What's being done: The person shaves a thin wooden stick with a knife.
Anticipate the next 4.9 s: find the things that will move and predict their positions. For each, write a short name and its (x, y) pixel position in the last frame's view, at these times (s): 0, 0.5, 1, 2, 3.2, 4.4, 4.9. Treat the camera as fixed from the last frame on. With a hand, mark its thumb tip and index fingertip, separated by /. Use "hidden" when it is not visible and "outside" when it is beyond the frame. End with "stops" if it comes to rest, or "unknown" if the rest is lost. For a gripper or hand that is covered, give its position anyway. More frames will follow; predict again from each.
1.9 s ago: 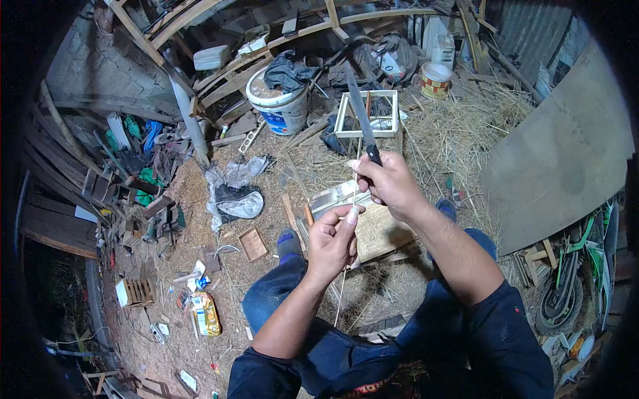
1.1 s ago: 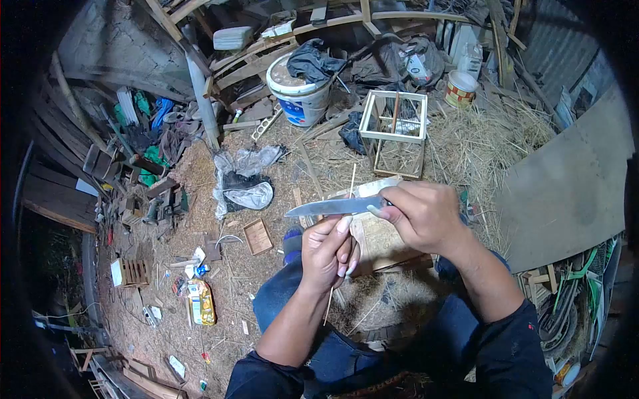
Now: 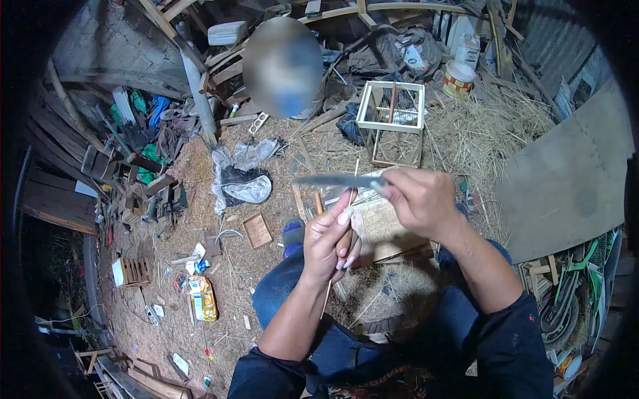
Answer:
black-handled knife: (367, 182) (359, 194) (359, 189) (390, 146) (377, 177) (355, 174) (354, 174)
thin wooden stick: (342, 235) (345, 237) (345, 236) (359, 227) (359, 225) (343, 213) (344, 212)
left hand: (341, 216)/(355, 195) (346, 214)/(356, 193) (352, 211)/(354, 190) (359, 201)/(362, 191) (377, 204)/(378, 210) (356, 197)/(358, 202) (356, 195)/(359, 203)
right hand: (380, 196)/(385, 189) (374, 198)/(380, 192) (373, 191)/(382, 188) (392, 162)/(379, 181) (407, 223)/(417, 205) (386, 181)/(390, 178) (411, 180)/(408, 172)

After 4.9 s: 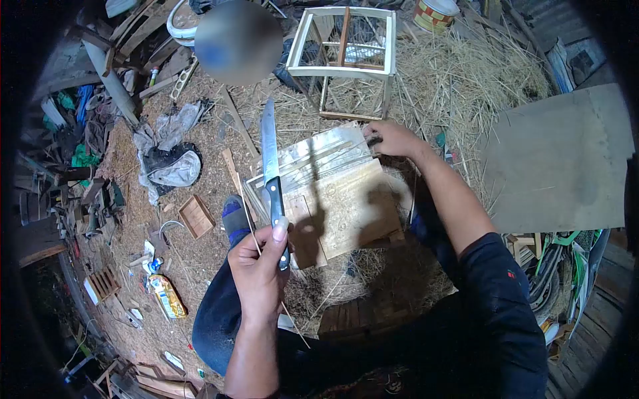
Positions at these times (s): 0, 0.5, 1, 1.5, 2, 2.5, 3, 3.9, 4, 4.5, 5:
black-handled knife: (273, 182) (280, 183) (273, 191) (269, 189) (250, 193) (208, 215) (188, 225) (204, 261) (214, 255) stops
thin wooden stick: (263, 256) (267, 260) (262, 272) (258, 270) (243, 276) (218, 298) (206, 304) (227, 329) (232, 326) stops
small bunch of thin sticks: (326, 165) (326, 165) (326, 165) (325, 170) (320, 170) (278, 214) (288, 213) (375, 226) stops
left hand: (277, 226)/(287, 229) (285, 228)/(292, 230) (280, 239)/(288, 240) (274, 236)/(283, 237) (255, 241)/(268, 240) (220, 262)/(237, 260) (206, 271)/(223, 267) (217, 293)/(238, 288) (223, 291)/(243, 285) (221, 284)/(239, 277) (221, 285)/(236, 279)
right hand: (375, 146)/(370, 134) (369, 151)/(375, 153) (367, 140)/(375, 146) (368, 154)/(373, 155) (370, 149)/(372, 150) (339, 150)/(343, 146) (348, 169)/(349, 163) (395, 247)/(388, 252) (391, 247)/(383, 251) (389, 255)/(391, 254) (381, 247)/(385, 248)

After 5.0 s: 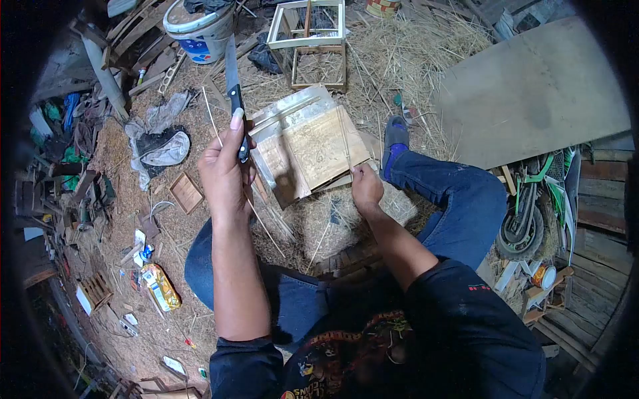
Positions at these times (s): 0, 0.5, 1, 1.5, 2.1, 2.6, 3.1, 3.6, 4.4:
right hand: (355, 168)/(359, 171) (356, 165)/(359, 166) (362, 175)/(363, 175) (363, 170)/(363, 170) (387, 149)/(393, 147) (346, 151)/(353, 153) (366, 142)/(368, 142) (350, 163)/(353, 161) (355, 162)/(353, 158)

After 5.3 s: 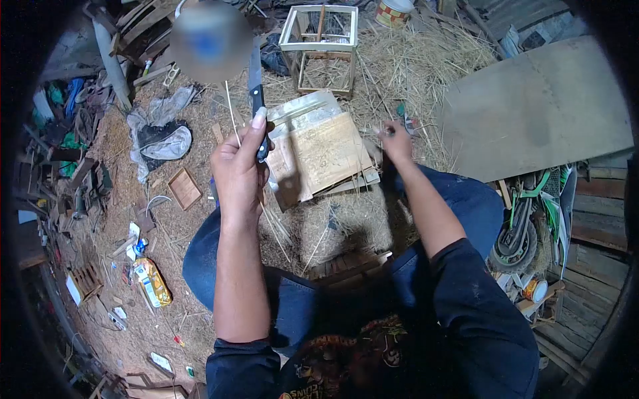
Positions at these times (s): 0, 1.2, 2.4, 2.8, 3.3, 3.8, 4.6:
black-handled knife: (257, 94) (351, 76) (312, 115) (312, 112) (309, 105) (255, 260) (274, 268)
thin wooden stick: (249, 173) (324, 143) (293, 175) (291, 164) (286, 167) (247, 308) (267, 305)
left hand: (256, 118)/(269, 131) (317, 126)/(344, 148) (296, 133)/(308, 121) (295, 130)/(301, 113) (288, 127)/(299, 117) (235, 279)/(244, 271) (264, 278)/(268, 282)
right hand: (377, 129)/(388, 122) (325, 85)/(325, 88) (334, 123)/(338, 104) (326, 120)/(333, 102) (322, 111)/(328, 101) (273, 267)/(261, 246) (296, 267)/(269, 266)

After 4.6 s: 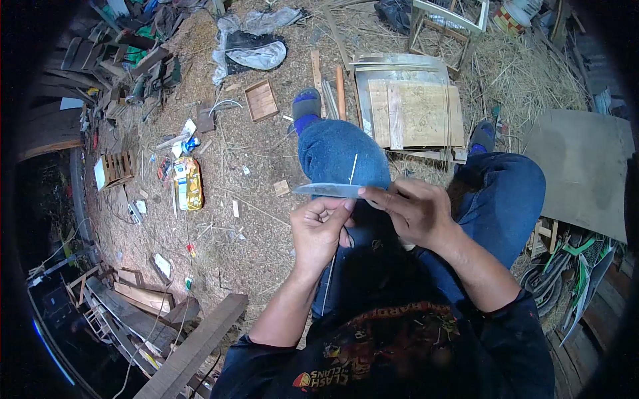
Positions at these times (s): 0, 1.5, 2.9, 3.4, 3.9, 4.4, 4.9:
thin wooden stick: (339, 232) (340, 228) (346, 203) (348, 206) (345, 209) (353, 196) (359, 188)
left hand: (350, 201)/(351, 207) (348, 201)/(350, 209) (347, 205)/(353, 225) (350, 205)/(357, 210) (351, 205)/(356, 214) (345, 210)/(351, 219) (349, 211)/(353, 219)
right hand: (389, 202)/(367, 188) (392, 193)/(368, 182) (387, 208)/(366, 196) (389, 203)/(369, 189) (387, 210)/(363, 200) stops

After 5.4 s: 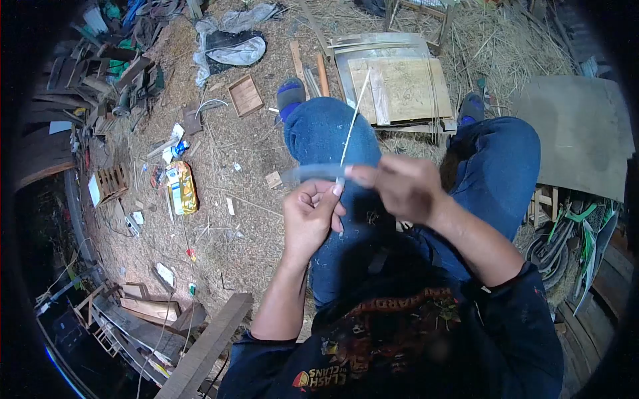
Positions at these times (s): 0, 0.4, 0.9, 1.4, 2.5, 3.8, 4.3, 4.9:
black-handled knife: (354, 173) (360, 172) (373, 138) (363, 148) (359, 161) (348, 176) (355, 159) (356, 155)
thin wooden stick: (343, 160) (347, 158) (346, 158) (343, 152) (342, 152) (334, 163) (334, 167) (329, 172)
left hand: (339, 185)/(341, 192) (342, 186)/(344, 193) (342, 186)/(343, 194) (331, 182)/(339, 197) (334, 181)/(338, 194) (317, 194)/(329, 207) (322, 196)/(330, 207) (314, 201)/(322, 214)
right hand: (375, 181)/(354, 176) (383, 177)/(360, 176) (389, 157)/(365, 154) (378, 163)/(358, 155) (379, 172)/(359, 167) (362, 191)/(350, 181) (374, 171)/(356, 159) (371, 157)/(357, 151)

